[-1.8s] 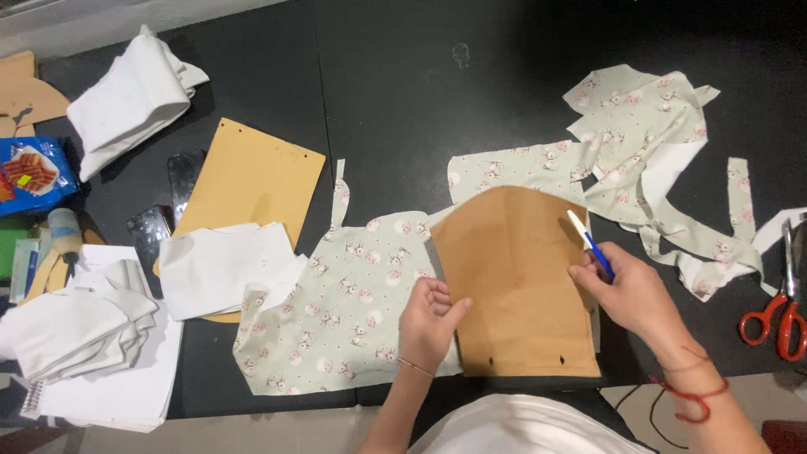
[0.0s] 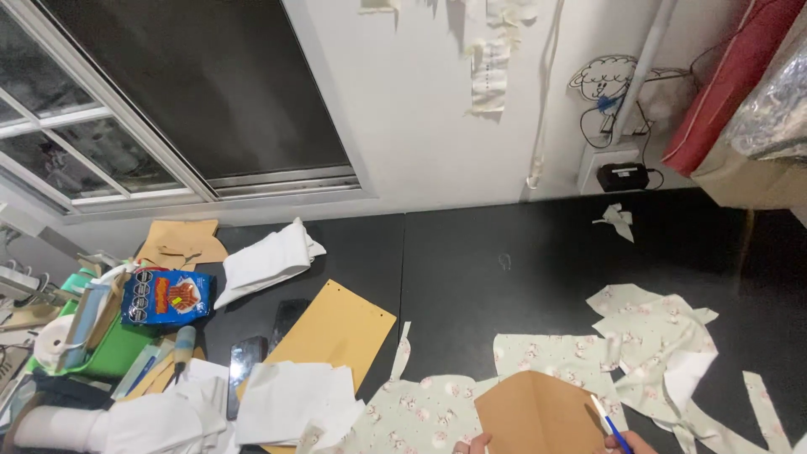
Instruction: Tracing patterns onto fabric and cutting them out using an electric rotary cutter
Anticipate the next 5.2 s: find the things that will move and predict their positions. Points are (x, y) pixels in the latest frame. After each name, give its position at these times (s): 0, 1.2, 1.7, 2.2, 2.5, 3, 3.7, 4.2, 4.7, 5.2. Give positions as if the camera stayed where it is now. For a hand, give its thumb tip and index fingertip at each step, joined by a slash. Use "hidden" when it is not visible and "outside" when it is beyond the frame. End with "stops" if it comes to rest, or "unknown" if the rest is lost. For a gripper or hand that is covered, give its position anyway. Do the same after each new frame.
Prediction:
brown paper sleeve pattern: (540, 419) (552, 439) (541, 443) stops
blue pen with white cap: (612, 428) (608, 423) (510, 368) (520, 361) (570, 357) (641, 401) outside outside outside outside
left hand: outside/(484, 409) outside/(560, 427) outside/(555, 421) outside/(553, 417) outside/(555, 411) outside/(554, 397) outside/(567, 394) outside/(573, 429) outside/(572, 427) outside
right hand: (597, 439)/(607, 433) (603, 433)/(610, 431) (491, 380)/(493, 373) (504, 372)/(504, 364) (551, 359)/(553, 355) (619, 393)/(623, 392) outside outside outside outside

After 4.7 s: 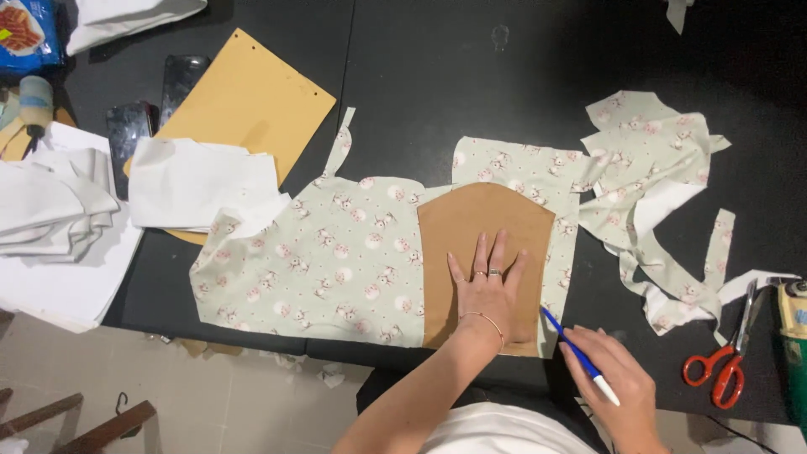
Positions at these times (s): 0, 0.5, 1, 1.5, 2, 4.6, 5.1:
brown paper sleeve pattern: (485, 259) (485, 259) (485, 259) (485, 259) (507, 281) hidden hidden
blue pen with white cap: (579, 354) (582, 325) (447, 304) (449, 169) (611, 271) (637, 279) (637, 279)
left hand: (525, 341)/(527, 253) (511, 334)/(510, 291) (513, 354)/(500, 322) (499, 350)/(495, 305) (474, 296)/(451, 276) (502, 421)/(501, 407) (433, 362)/(420, 358)
right hand: (566, 354)/(564, 340) (549, 326)/(549, 320) (435, 325)/(433, 328) (431, 191)/(433, 189) (602, 279)/(620, 271) unknown

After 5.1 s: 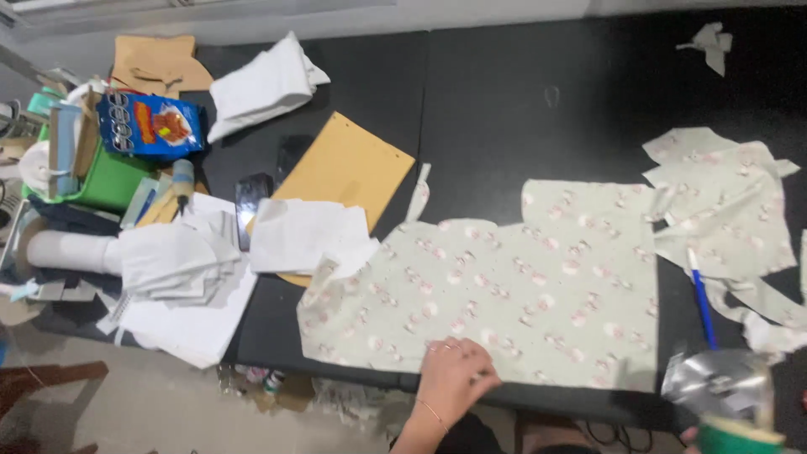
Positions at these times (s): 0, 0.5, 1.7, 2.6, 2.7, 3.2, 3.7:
green electric rotary cutter: hidden outside (517, 399) (513, 381) (513, 373) (490, 328) (488, 293)
large green printed fabric: (492, 296) (492, 296) (492, 296) (492, 296) (492, 296) (457, 293) (417, 302)
left hand: (502, 381)/(489, 377) (477, 366)/(475, 367) (467, 368)/(475, 374) (459, 364)/(466, 369) stops

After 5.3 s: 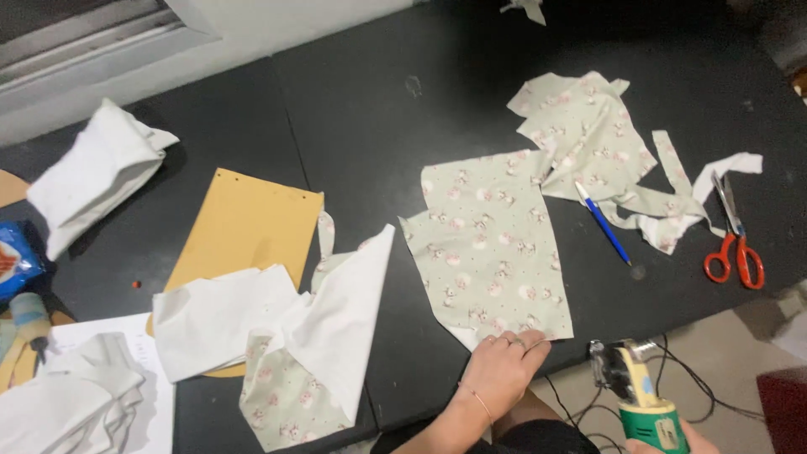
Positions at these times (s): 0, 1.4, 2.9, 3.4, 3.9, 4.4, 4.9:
green electric rotary cutter: hidden (607, 396) (561, 299) (550, 260) (604, 219) (590, 197) (559, 183)
sleeve-shaped printed fabric piece: (489, 252) (476, 264) stops
left hand: (528, 361)/(545, 346) (528, 360)/(541, 349) (523, 361)/(536, 354) (522, 367)/(532, 354) (517, 270)/(521, 260) (520, 235)/(511, 214) (512, 232)/(506, 217)

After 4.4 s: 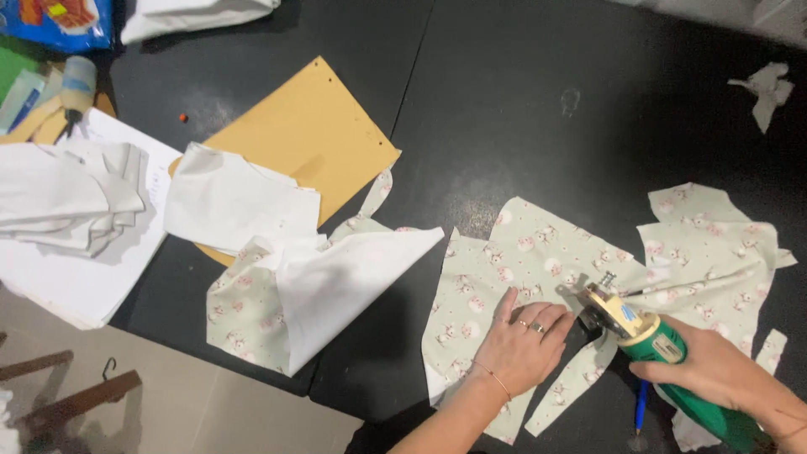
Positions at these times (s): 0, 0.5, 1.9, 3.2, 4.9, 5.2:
green electric rotary cutter: (662, 353) (644, 319) (563, 229) (503, 249) hidden hidden
sleeve-shaped printed fabric piece: (492, 309) (492, 309) (492, 309) (492, 309) (537, 354) (517, 323)
narrow printed fabric offcut: hidden hidden hidden hidden (648, 320) (500, 289)
left hand: (563, 340)/(571, 315) (558, 333)/(565, 315) (554, 338)/(562, 322) (551, 329)/(555, 318) (607, 314)/(632, 301) (479, 352)/(490, 302)
right hand: (629, 366)/(636, 319) (610, 335)/(614, 304) (563, 262)/(548, 235) (510, 283)/(493, 248) unknown

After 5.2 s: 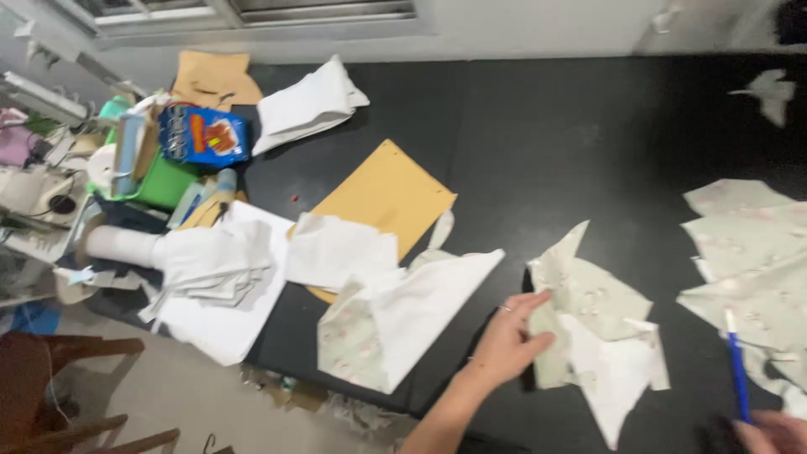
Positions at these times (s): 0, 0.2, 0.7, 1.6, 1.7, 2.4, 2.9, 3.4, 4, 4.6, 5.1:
large green printed fabric: (397, 309) (397, 309) (396, 315) (413, 308) (407, 303) (502, 59) (493, 122) stops
sleeve-shaped printed fabric piece: (603, 347) (603, 347) (603, 347) (603, 347) (603, 347) (603, 347) (603, 347) (594, 332) (548, 330) (532, 339) (495, 321)
narrow printed fabric offcut: (561, 284) (561, 284) (566, 338) outside outside outside outside outside outside hidden hidden
irregular printed fabric scrap: (754, 271) (754, 271) (754, 271) (754, 271) (754, 271) (754, 271) (771, 271) outside (775, 405) (736, 363) (682, 378)
left hand: (550, 332)/(551, 292) (471, 317)/(473, 306) (405, 334)/(398, 328) (443, 334)/(447, 322) (433, 304)/(421, 291) outside (502, 185)/(491, 171) (616, 340)/(620, 326) (515, 352)/(514, 347) (501, 362)/(491, 362) (456, 347)/(457, 346)
right hand: (695, 412)/(704, 400) (621, 368)/(616, 351) (541, 354)/(571, 315) outside outside outside outside outside outside (743, 374)/(758, 371) (703, 361)/(716, 368)

